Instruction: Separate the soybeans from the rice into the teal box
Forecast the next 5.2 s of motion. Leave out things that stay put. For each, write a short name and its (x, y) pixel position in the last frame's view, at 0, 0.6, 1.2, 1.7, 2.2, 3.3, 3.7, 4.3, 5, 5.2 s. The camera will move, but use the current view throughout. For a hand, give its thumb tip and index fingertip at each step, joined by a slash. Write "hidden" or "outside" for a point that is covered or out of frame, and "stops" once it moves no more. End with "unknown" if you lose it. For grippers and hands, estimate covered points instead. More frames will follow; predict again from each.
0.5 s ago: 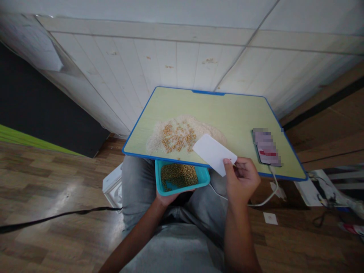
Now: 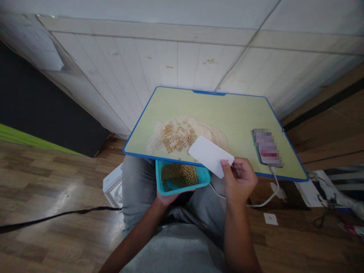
white plastic card: (210, 157) (198, 153) (202, 147) (198, 148) (195, 151) (189, 157) (201, 150) (205, 153) (196, 155) (194, 157)
right hand: (221, 159)/(224, 164) (210, 156)/(213, 160) (213, 151)/(215, 154) (209, 152)/(209, 155) (206, 154)/(207, 157) (201, 157)/(201, 160) (212, 153)/(215, 158) (215, 156)/(218, 160) (207, 157)/(210, 162) (207, 158)/(209, 163)

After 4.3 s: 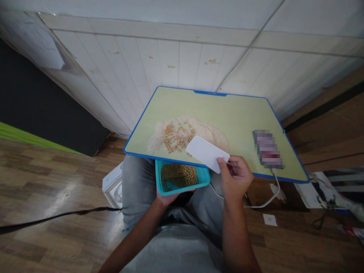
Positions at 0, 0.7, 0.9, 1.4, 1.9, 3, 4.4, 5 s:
white plastic card: (208, 154) (198, 156) (196, 158) (202, 160) (221, 154) (214, 145) (214, 150) (213, 154)
left hand: (166, 172)/(176, 164) (165, 171)/(178, 164) (165, 171)/(177, 164) (166, 171)/(177, 165) (166, 168)/(177, 162) (167, 172)/(175, 165) (167, 166)/(180, 161) (169, 165)/(180, 160)
right hand: (218, 157)/(220, 161) (210, 158)/(212, 163) (209, 159)/(211, 164) (214, 163)/(217, 169) (229, 158)/(233, 166) (223, 149)/(226, 154) (224, 153)/(226, 158) (223, 157)/(227, 162)

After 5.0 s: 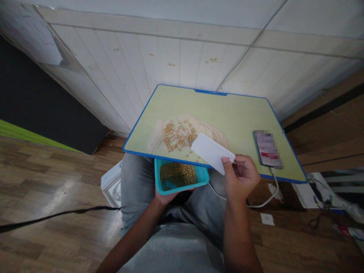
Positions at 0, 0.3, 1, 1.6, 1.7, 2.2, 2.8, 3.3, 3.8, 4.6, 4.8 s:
white plastic card: (213, 153) (214, 155) (197, 153) (202, 149) (209, 146) (210, 152) (215, 137) (211, 139) (208, 141) stops
right hand: (223, 156)/(226, 162) (224, 157)/(228, 163) (208, 155)/(211, 160) (214, 152)/(217, 157) (221, 151)/(223, 156) (220, 155)/(223, 161) (224, 140)/(226, 146) (219, 141)/(222, 146) (217, 143)/(220, 148) (217, 144)/(219, 150) (218, 145)/(220, 151)

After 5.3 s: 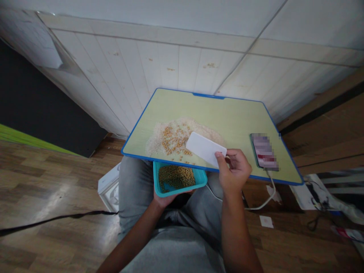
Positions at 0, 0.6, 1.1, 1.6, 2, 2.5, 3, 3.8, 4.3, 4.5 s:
white plastic card: (206, 149) (206, 151) (205, 154) (205, 156) (206, 158) (206, 159) (210, 159) (217, 154) (214, 152) (212, 153)
right hand: (217, 151)/(219, 157) (216, 153)/(219, 158) (216, 155)/(220, 162) (217, 157)/(222, 163) (218, 159)/(224, 164) (217, 160)/(223, 166) (222, 159)/(227, 164) (229, 156)/(232, 163) (225, 155)/(228, 161) (222, 154)/(225, 160)

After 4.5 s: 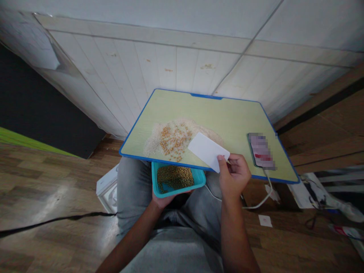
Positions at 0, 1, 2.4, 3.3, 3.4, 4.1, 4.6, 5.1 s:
white plastic card: (209, 152) (199, 155) (193, 157) (192, 158) (192, 158) (192, 155) (186, 156) (189, 156)
right hand: (219, 154)/(222, 159) (210, 157)/(213, 163) (204, 160)/(207, 165) (204, 160)/(208, 166) (204, 160)/(208, 166) (203, 158)/(205, 163) (198, 158)/(200, 164) (201, 158)/(203, 166)

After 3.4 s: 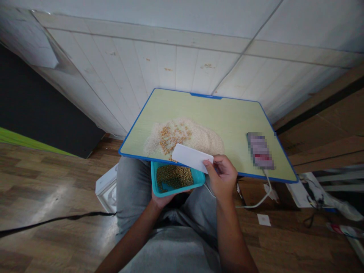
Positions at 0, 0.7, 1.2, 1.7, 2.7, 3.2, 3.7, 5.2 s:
white plastic card: (192, 158) (192, 155) (186, 155) (189, 156) (208, 153) (218, 149) (212, 136) (206, 136)
right hand: (204, 160)/(208, 166) (203, 157)/(205, 163) (198, 158)/(200, 164) (201, 158)/(203, 165) (218, 155)/(220, 162) (227, 153)/(231, 159) (221, 137)/(222, 141) (215, 138)/(215, 142)

